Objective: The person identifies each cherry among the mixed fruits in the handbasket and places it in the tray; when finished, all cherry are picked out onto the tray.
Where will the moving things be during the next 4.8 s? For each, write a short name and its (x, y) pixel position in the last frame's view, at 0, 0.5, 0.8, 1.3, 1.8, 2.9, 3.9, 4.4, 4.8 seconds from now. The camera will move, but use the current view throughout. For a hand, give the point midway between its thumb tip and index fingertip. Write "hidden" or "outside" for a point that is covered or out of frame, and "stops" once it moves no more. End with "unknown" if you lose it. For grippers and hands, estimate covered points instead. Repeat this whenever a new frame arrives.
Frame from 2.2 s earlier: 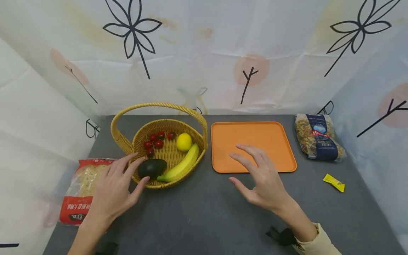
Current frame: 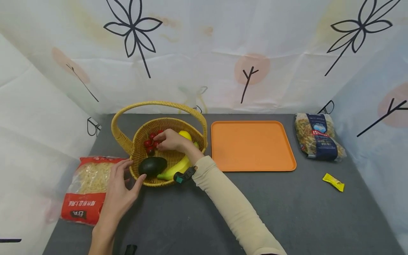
red cherry: (156, 143) (157, 141) (160, 142) (179, 153) (216, 145) (219, 130) stops
right hand: (154, 144) (153, 142) (156, 144) (176, 155) (216, 149) (217, 131) (218, 129) (200, 144) (170, 153)

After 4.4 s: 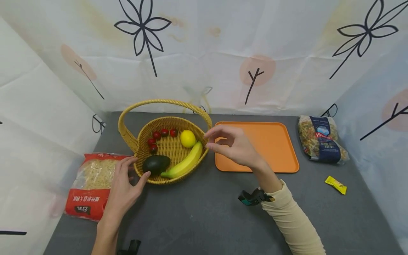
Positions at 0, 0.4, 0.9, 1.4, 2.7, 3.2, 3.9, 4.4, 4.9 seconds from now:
red cherry: (153, 149) (153, 149) (153, 149) (153, 150) (160, 144) (191, 150) (235, 128) stops
right hand: (206, 143) (175, 151) (153, 140) (147, 146) (157, 147) (189, 155) (233, 129) (234, 130) (236, 128)

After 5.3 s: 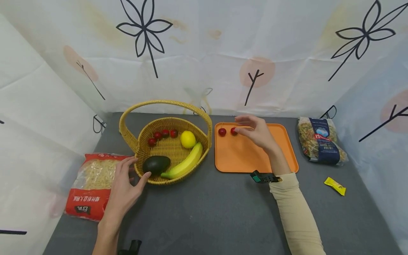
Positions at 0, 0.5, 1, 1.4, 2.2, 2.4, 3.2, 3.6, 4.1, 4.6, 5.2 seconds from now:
red cherry: (152, 142) (152, 142) (152, 142) (152, 142) (151, 142) (151, 144) (153, 143) (158, 141) (184, 149) (233, 131) (250, 129)
right hand: (235, 125) (219, 136) (182, 147) (159, 142) (147, 140) (149, 142) (149, 145) (153, 143) (183, 152) (231, 134) (247, 129)

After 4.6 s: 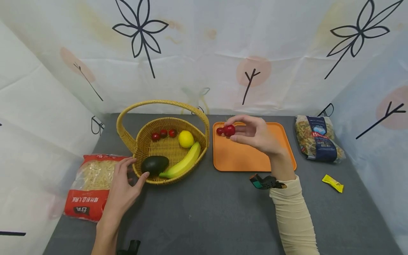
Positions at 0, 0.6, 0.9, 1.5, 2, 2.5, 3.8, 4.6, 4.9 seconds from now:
red cherry: (229, 130) (247, 128) stops
right hand: (228, 133) (245, 128) (245, 131) (245, 127) (236, 127) (205, 144) (149, 134) (149, 139) (150, 139)

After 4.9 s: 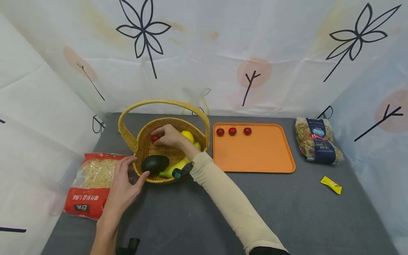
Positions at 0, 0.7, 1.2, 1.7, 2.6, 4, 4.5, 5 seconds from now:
red cherry: (155, 138) (154, 136) (177, 152) (220, 140) (223, 147) hidden (223, 148) (223, 148)
right hand: (151, 139) (150, 137) (174, 155) (216, 144) (219, 148) (193, 152) (157, 138) (155, 134)

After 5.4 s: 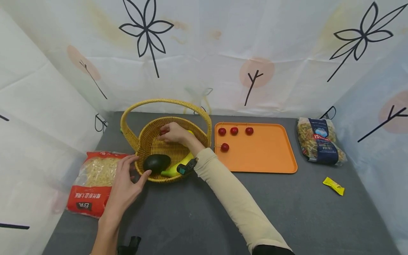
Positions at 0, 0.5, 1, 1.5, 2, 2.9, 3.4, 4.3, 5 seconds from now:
red cherry: (164, 132) (163, 132) (160, 134) (159, 134) (158, 130) (213, 147) (238, 144) stops
right hand: (157, 134) (158, 133) (158, 135) (154, 136) (151, 133) (210, 151) (235, 145) (234, 147) (229, 147)

